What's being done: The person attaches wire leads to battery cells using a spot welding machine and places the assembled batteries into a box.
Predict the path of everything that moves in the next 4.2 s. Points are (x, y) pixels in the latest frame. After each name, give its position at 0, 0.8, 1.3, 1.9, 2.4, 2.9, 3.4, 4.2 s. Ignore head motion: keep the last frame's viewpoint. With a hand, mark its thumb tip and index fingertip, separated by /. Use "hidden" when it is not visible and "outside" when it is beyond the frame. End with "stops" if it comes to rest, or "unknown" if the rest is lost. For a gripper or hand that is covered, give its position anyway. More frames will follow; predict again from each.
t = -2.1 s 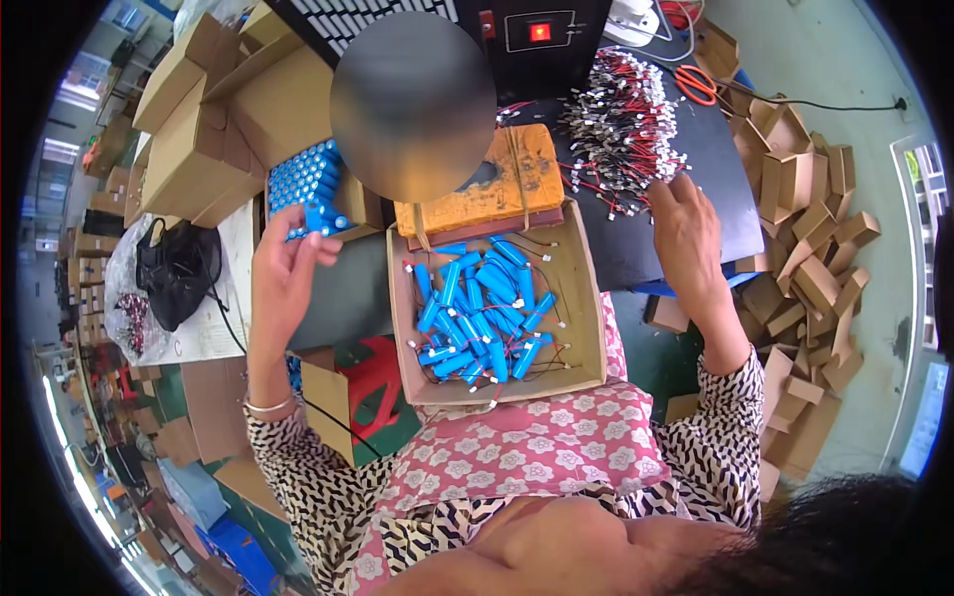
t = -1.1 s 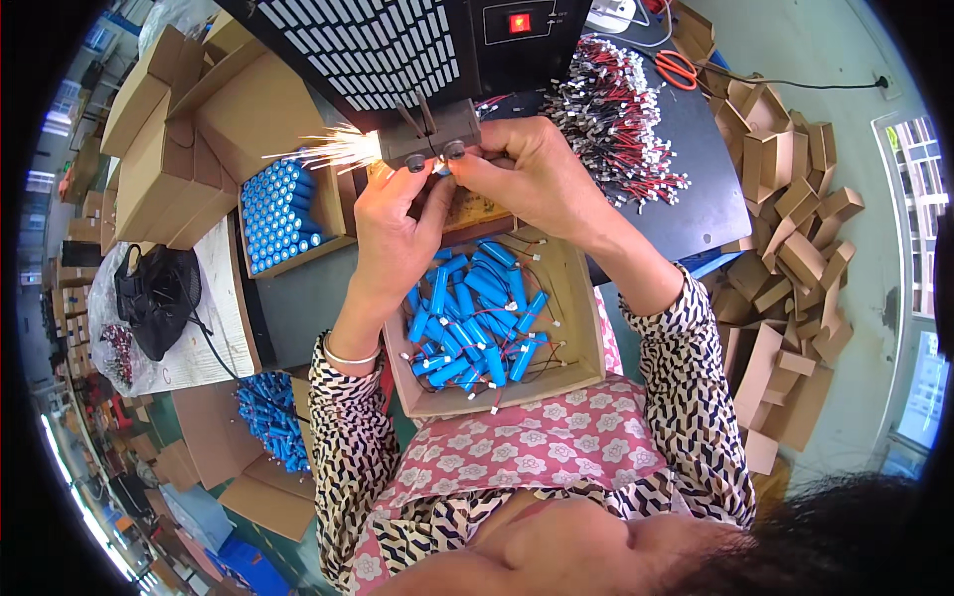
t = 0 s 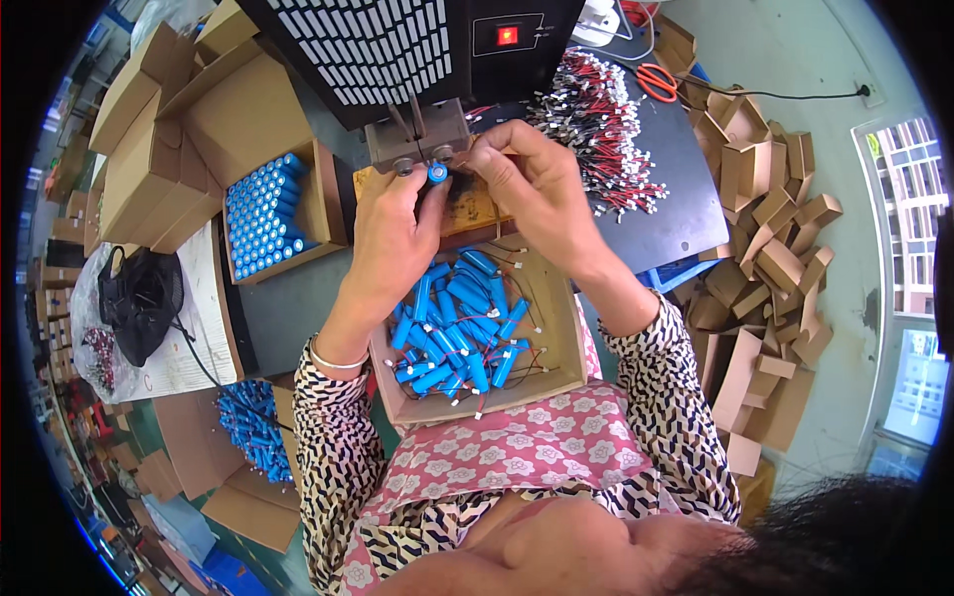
blue battery cell: (437, 174) (432, 176) (426, 266) hidden hidden hidden hidden hidden
red and black wire lead: (467, 161) (451, 174) (459, 291) hidden hidden hidden hidden hidden
blue battery cell: hidden hidden hidden hidden (307, 233) (430, 187) (383, 193) (428, 175)
red and black wire lead: hidden hidden hidden hidden hidden (515, 261) (464, 197) (447, 169)
left hand: (440, 187)/(436, 173) (434, 188)/(439, 161) (334, 198)/(329, 191) (317, 258)/(316, 246) (306, 239)/(304, 223) (436, 207)/(439, 179) (403, 188)/(388, 161) (432, 188)/(435, 169)
right hand: (477, 162)/(472, 161) (450, 168)/(460, 175) (490, 265)/(480, 253) (583, 195)/(580, 190) (589, 175)/(594, 168) (564, 228)/(542, 229) (481, 201)/(484, 207) (447, 174)/(451, 181)

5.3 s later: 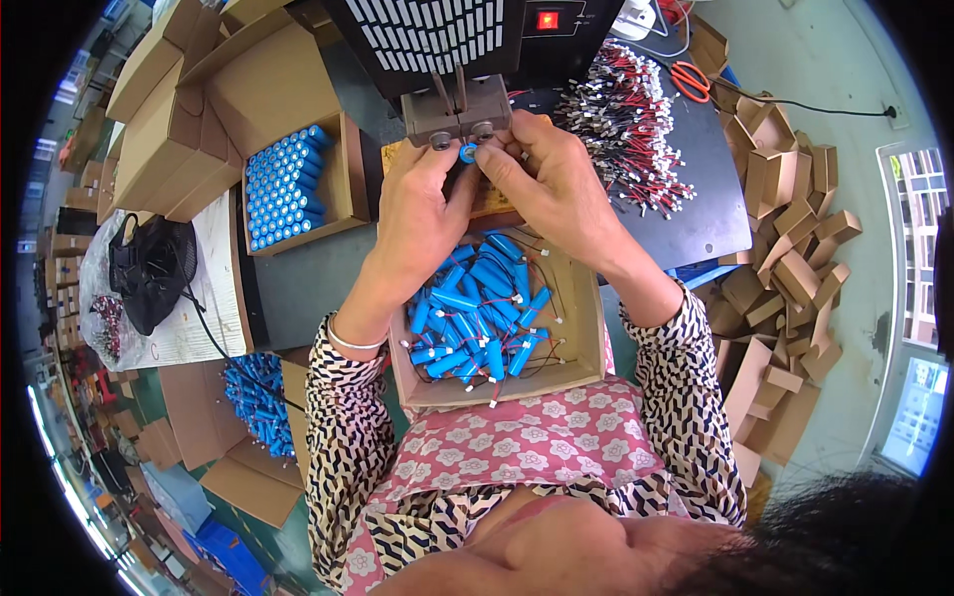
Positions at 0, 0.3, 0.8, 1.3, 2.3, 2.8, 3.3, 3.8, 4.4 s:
blue battery cell: hidden hidden hidden hidden (375, 158) (449, 149) (462, 149) (459, 152) (454, 148)
blue battery cell: hidden hidden hidden hidden (344, 162) (428, 170) (441, 170) (444, 167) (415, 167)
red and black wire lead: hidden hidden hidden hidden (583, 187) (574, 170) (485, 148) (480, 148) (487, 182)
left hand: (469, 169)/(475, 140) (468, 164)/(469, 143) (465, 165)/(466, 144) (314, 200)/(317, 198) (378, 161)/(376, 143) (456, 166)/(460, 142) (462, 167)/(464, 141) (460, 168)/(468, 137) (455, 156)/(448, 151)
right hand: (487, 157)/(498, 157) (477, 152)/(490, 155) (479, 149)/(482, 148) (643, 197)/(638, 188) (608, 209)/(606, 187) (593, 185)/(588, 177) (489, 153)/(486, 162) (481, 143)/(495, 155) (530, 205)/(513, 183)

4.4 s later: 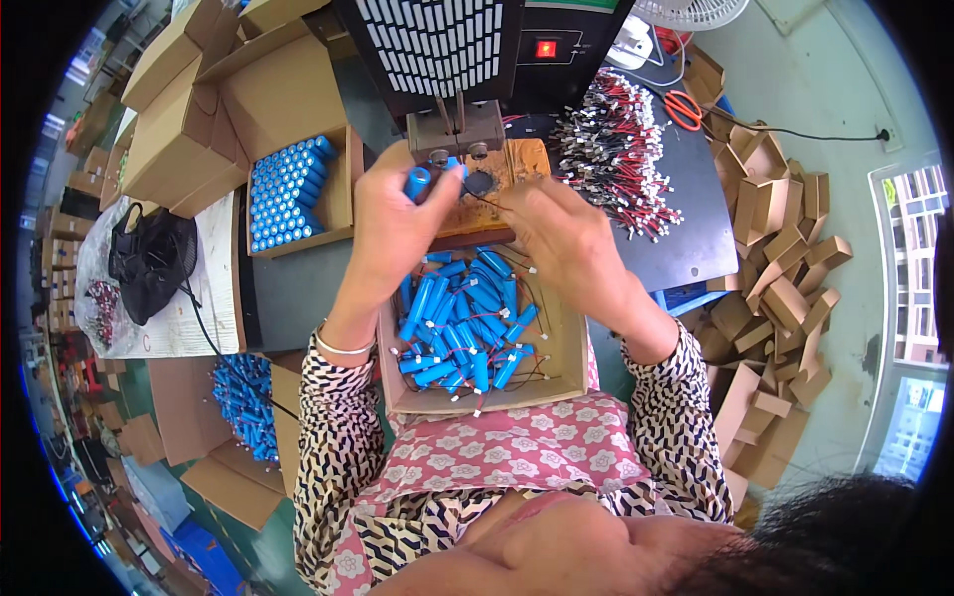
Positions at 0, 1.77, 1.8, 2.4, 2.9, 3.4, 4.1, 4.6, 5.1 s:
blue battery cell: (416, 183) (405, 209) (403, 202) (448, 174) (449, 173) (450, 174) (463, 168) (458, 171) (456, 171)
red and black wire lead: hidden hidden hidden hidden hidden (657, 200) (481, 163) (481, 164) (500, 160)
left hand: (454, 175)/(447, 170) (413, 222)/(427, 208) (413, 215)/(427, 201) (455, 183)/(456, 163) (453, 184)/(455, 158) (456, 185)/(456, 162) (464, 185)/(466, 163) (459, 187)/(458, 166) (456, 181)/(455, 160)
right hand: (521, 223)/(506, 201) (649, 231)/(653, 225) (646, 235)/(648, 227) (643, 232)/(646, 221) (638, 228)/(637, 213) (660, 233)/(657, 208) (481, 171)/(480, 176) (477, 168)/(477, 172) (530, 174)/(531, 164)

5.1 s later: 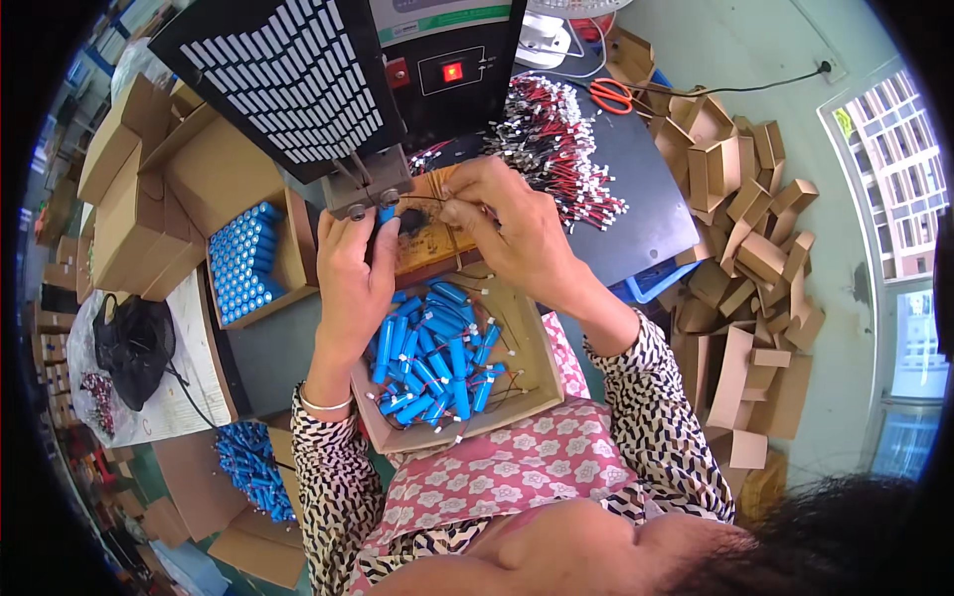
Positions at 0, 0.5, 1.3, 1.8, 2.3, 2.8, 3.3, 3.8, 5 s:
blue battery cell: (386, 216) (390, 219) (390, 217) (403, 316) hidden hidden hidden hidden hidden
red and black wire lead: (423, 198) (405, 221) (408, 208) (440, 328) hidden hidden hidden hidden hidden
blue battery cell: hidden hidden hidden hidden hidden hidden (294, 235) (379, 220) (384, 226)
blue battery cell: hidden hidden hidden hidden hidden hidden (282, 250) (363, 241) (360, 257)
red and black wire lead: hidden hidden hidden hidden hidden (519, 227) (522, 184) (421, 227) (431, 227)
left hand: (390, 225)/(386, 204) (397, 232)/(396, 214) (397, 228)/(400, 196) (309, 257)/(308, 240) (270, 254)/(270, 239) (265, 264)/(264, 248) (311, 236)/(306, 223) (388, 229)/(382, 209) (385, 244)/(373, 231)
right hand: (456, 205)/(455, 194) (420, 222)/(416, 219) (404, 208)/(409, 209) (471, 297)/(458, 284) (545, 246)/(550, 236) (539, 252)/(536, 237) (542, 178)/(528, 177) (440, 230)/(440, 232) (468, 254)/(450, 239)

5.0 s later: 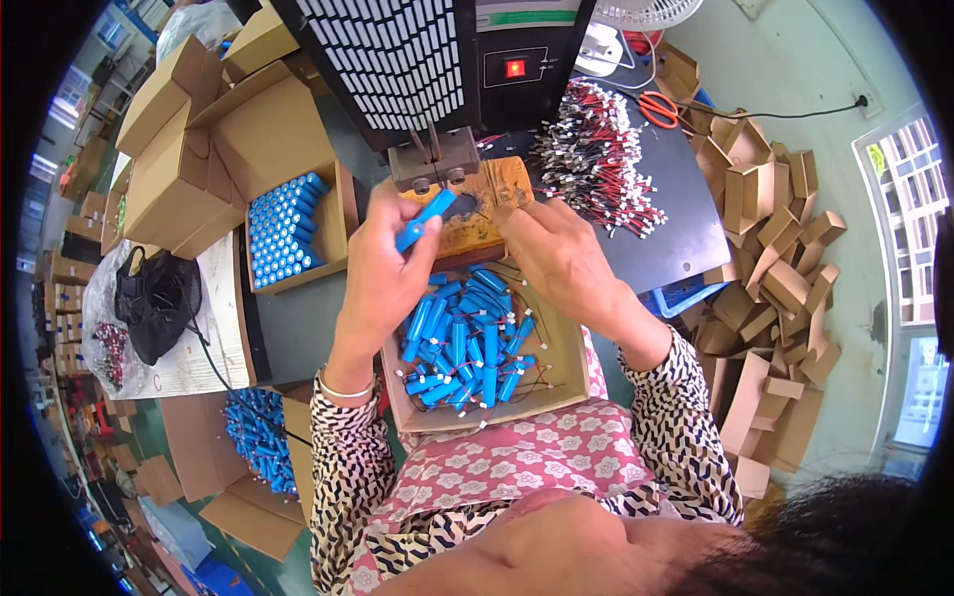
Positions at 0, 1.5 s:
blue battery cell: (410, 234) (429, 219)
red and black wire lead: (484, 212) (462, 190)
left hand: (437, 223)/(425, 209) (442, 216)/(446, 188)
right hand: (517, 242)/(502, 225) (465, 188)/(469, 194)

